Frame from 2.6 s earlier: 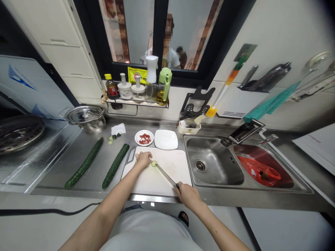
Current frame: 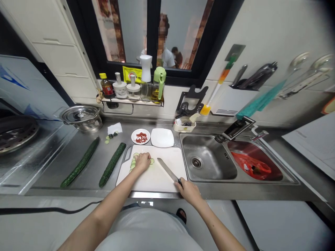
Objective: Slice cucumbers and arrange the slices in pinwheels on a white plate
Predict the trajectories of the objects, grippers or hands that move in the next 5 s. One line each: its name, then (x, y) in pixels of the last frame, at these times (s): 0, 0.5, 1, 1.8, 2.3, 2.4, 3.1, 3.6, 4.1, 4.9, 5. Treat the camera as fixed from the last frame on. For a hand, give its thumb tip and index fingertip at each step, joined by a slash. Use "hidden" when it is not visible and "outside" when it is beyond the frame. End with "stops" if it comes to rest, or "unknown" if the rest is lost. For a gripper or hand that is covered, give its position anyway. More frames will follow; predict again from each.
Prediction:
kitchen knife with black handle: (171, 173) (172, 172) (179, 172) (180, 166) stops
white square plate: (162, 137) (162, 137) (162, 137) (162, 137) (162, 137) (162, 137) (163, 137) (165, 141) (155, 163) stops
cucumber slice: (152, 161) (138, 165) (132, 174) (133, 169) hidden hidden hidden (132, 172) stops
left hand: (149, 160)/(150, 160) (137, 165)/(136, 164) (130, 173)/(129, 173) (136, 167)/(137, 165) (152, 149)/(151, 148) (153, 147)/(152, 147) (153, 146)/(154, 146) (153, 152)/(153, 152) (141, 176)/(141, 178) (137, 174)/(136, 177) (133, 175)/(132, 176)
right hand: (176, 182)/(180, 184) (177, 181)/(180, 183) (181, 174)/(181, 175) (182, 173)/(185, 174) (178, 152)/(180, 152) (177, 149)/(179, 149) (174, 145)/(174, 145) (177, 150)/(177, 152) (168, 170)/(171, 174) (169, 171)/(170, 173) (170, 171)/(171, 170)

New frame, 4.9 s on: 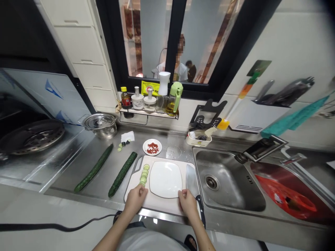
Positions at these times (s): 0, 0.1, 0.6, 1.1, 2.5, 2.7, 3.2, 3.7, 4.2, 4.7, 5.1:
cucumber slice: (141, 185) (141, 185) (141, 185) (144, 183) (160, 176) (162, 175) (160, 172) (164, 170) stops
left hand: (145, 189)/(144, 192) (142, 189)/(140, 190) (140, 188)/(137, 189) (144, 183)/(140, 184) (158, 173)/(160, 172) (160, 175)/(160, 170) (162, 175)/(159, 165) (165, 174)/(163, 166) (161, 172)/(164, 167) (163, 170)/(163, 170) (163, 171)/(163, 170)
right hand: (180, 190)/(181, 193) (181, 190)/(182, 189) (180, 189)/(181, 185) (177, 185)/(176, 186) (164, 174)/(161, 175) (164, 175)/(162, 178) (164, 176)/(163, 178) (167, 174)/(166, 176) (167, 173)/(166, 176) (167, 174)/(165, 173) (166, 176)/(165, 176)

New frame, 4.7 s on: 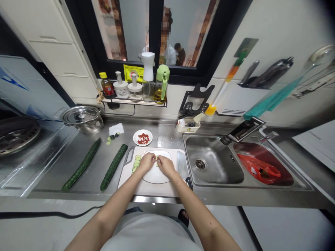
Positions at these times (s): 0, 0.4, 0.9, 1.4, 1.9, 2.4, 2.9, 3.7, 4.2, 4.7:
cucumber slice: (157, 161) (156, 159) (156, 158) (156, 155) stops
left hand: (155, 159)/(155, 159) (155, 159)/(155, 159) (154, 159)/(155, 158) (154, 157)/(155, 150) (155, 155)/(155, 149) (154, 154)/(155, 149) (154, 154)/(155, 149) (154, 154)/(155, 149) (147, 153)/(149, 149) (131, 173)/(129, 172)

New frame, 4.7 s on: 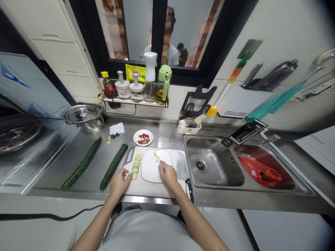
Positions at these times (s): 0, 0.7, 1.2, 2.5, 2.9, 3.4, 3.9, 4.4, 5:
cucumber slice: (135, 176) (134, 176) (141, 169) (149, 164) (150, 164) (148, 161) (149, 159) (155, 153) (156, 155)
left hand: (130, 173)/(128, 172) (132, 177)/(131, 176) (141, 169)/(138, 168) (149, 158)/(152, 163) (151, 163)/(148, 163) (152, 161)/(147, 159) (153, 159)/(149, 155) (153, 154)/(152, 152) (153, 155)/(153, 154)
right hand: (161, 165)/(161, 161) (162, 170)/(161, 165) (159, 165)/(158, 162) (153, 159)/(153, 161) (154, 159)/(153, 162) (155, 160)/(154, 162) (156, 158)/(156, 160) (159, 152)/(159, 153) (159, 153)/(160, 154)

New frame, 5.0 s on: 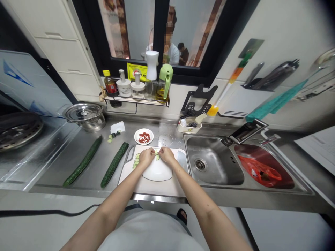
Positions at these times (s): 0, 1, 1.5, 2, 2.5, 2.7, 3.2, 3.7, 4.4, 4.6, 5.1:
cucumber slice: hidden (136, 168) (136, 168) (136, 168) (136, 168) (136, 168) (136, 168) (136, 169) (142, 165) (146, 163) (152, 165)
left hand: (153, 154)/(154, 153) (155, 157)/(157, 155) (155, 158)/(158, 157) (153, 156)/(155, 155) (146, 158)/(148, 155) (141, 161)/(143, 158) (132, 170)/(130, 168) (134, 170)/(132, 169) (141, 164)/(138, 164) (145, 163)/(141, 162) (152, 163)/(148, 162)
right hand: (160, 152)/(160, 153) (160, 152)/(160, 151) (163, 152)/(163, 152) (163, 152)/(164, 152) (167, 154)/(167, 154) (166, 156)/(166, 157) (166, 162)/(166, 164) (167, 167)/(166, 169) (160, 165)/(160, 165) (158, 162)/(157, 160) (153, 162)/(153, 162)

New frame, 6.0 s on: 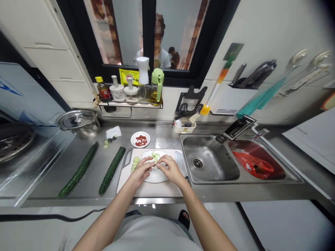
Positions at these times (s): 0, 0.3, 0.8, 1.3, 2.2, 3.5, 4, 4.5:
cucumber slice: (155, 165) (156, 162) (158, 166) (161, 168) (162, 165) (164, 163) stops
left hand: (154, 163)/(153, 158) (157, 164)/(154, 157) (159, 164)/(156, 155) (160, 166)/(160, 159) (160, 167)/(163, 164) stops
right hand: (157, 164)/(156, 166) (159, 165)/(159, 167) (161, 165)/(161, 168) (166, 167)/(164, 170) (166, 169)/(165, 169) stops

